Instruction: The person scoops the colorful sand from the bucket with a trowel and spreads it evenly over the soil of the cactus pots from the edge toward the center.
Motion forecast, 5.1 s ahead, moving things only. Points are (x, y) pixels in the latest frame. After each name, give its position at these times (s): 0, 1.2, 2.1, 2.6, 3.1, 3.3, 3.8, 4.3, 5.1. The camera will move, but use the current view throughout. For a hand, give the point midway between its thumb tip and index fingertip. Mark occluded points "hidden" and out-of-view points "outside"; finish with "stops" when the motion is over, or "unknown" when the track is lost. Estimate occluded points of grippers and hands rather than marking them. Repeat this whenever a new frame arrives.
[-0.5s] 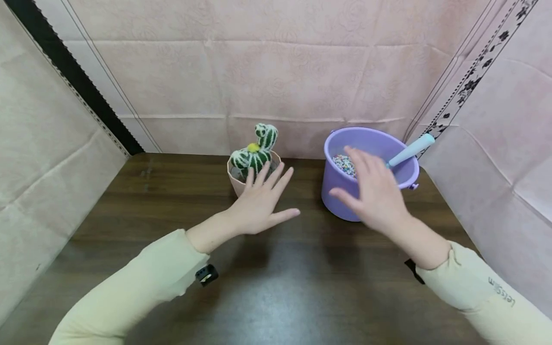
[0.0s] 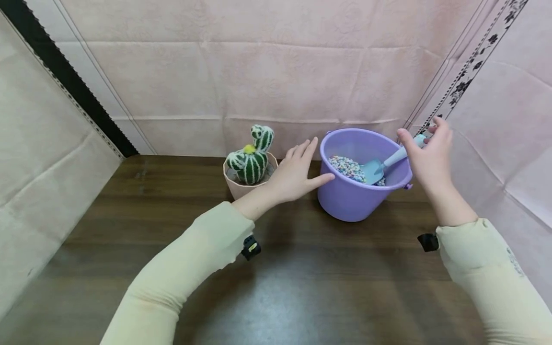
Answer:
light blue trowel: (388, 162) (385, 159) (374, 153) (363, 155) (366, 152) (370, 149) (378, 147) (387, 147) (390, 147)
left hand: (323, 156) (325, 151) (325, 151) (326, 151) (325, 151) (325, 151) (325, 151) (325, 151) (283, 169)
right hand: (417, 121) (395, 143) (383, 138) (374, 142) (387, 138) (392, 138) (404, 136) (414, 137) (415, 137)

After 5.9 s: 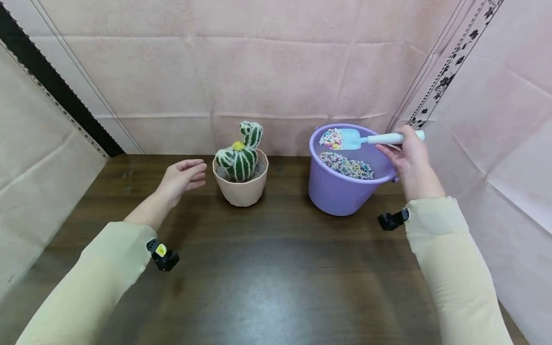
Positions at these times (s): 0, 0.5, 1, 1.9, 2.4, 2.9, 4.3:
light blue trowel: (370, 140) (350, 136) (328, 136) (306, 142) (299, 143) (295, 143) (325, 122)
left hand: (204, 163) (212, 163) (214, 164) (212, 166) (212, 165) (212, 165) (218, 168)
right hand: (394, 129) (374, 125) (350, 126) (324, 128) (316, 128) (312, 122) (348, 105)

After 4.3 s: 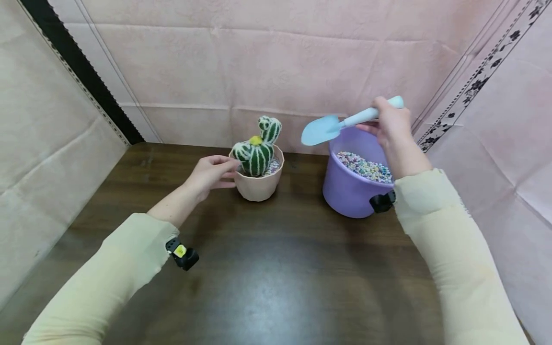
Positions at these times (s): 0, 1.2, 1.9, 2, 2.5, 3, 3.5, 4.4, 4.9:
light blue trowel: (348, 122) hidden (376, 156) (373, 155) (377, 149) (385, 146) (394, 145) (393, 139) (385, 135)
left hand: (237, 162) (332, 143) (331, 144) (331, 144) (332, 144) (331, 143) (329, 146) (297, 163) (258, 167)

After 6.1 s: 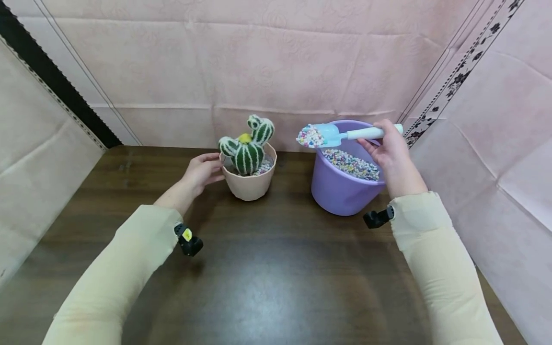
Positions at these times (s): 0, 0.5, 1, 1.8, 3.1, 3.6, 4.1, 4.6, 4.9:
light blue trowel: (348, 135) (341, 137) (332, 137) (323, 140) (313, 136) (312, 136) (312, 135) (309, 131) (308, 129)
right hand: (374, 124) (364, 126) (356, 125) (346, 126) (331, 121) (330, 119) (328, 119) (322, 116) (322, 114)

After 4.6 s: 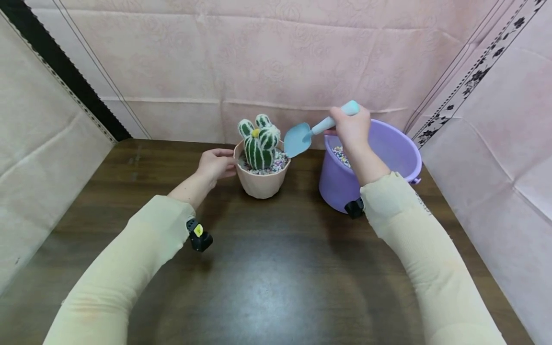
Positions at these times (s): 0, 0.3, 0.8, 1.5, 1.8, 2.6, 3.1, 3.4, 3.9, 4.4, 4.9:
light blue trowel: (318, 128) (318, 126) (316, 127) (324, 123) (358, 116) (402, 141) (381, 151) (377, 154) (371, 150) (375, 145) (383, 141)
left hand: (233, 156) (230, 152) (228, 149) (229, 150) (237, 151) (323, 144) (328, 141) stops
right hand: (332, 113) (332, 111) (330, 113) (342, 108) (384, 101) (415, 129) (390, 137) (386, 139) (388, 134) (396, 130) (408, 128)

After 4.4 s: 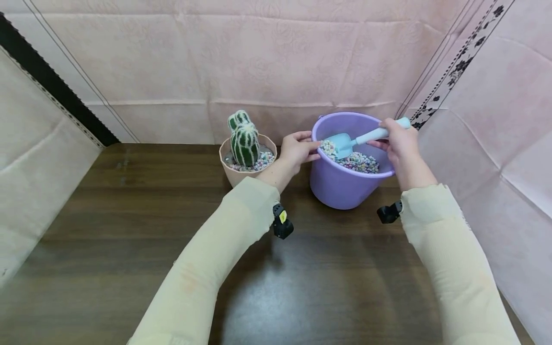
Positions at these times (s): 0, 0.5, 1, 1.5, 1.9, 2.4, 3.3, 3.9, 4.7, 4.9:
light blue trowel: (361, 140) (369, 135) (380, 131) (386, 130) (380, 126) (377, 125) (360, 125) (332, 131) (322, 133) (318, 133)
left hand: (315, 137) (315, 137) (314, 138) (297, 148) (264, 157) (215, 155) (221, 152) (225, 152) stops
right hand: (381, 124) (393, 121) (408, 120) (413, 119) (407, 116) (403, 115) (386, 115) (355, 118) (343, 120) (338, 119)

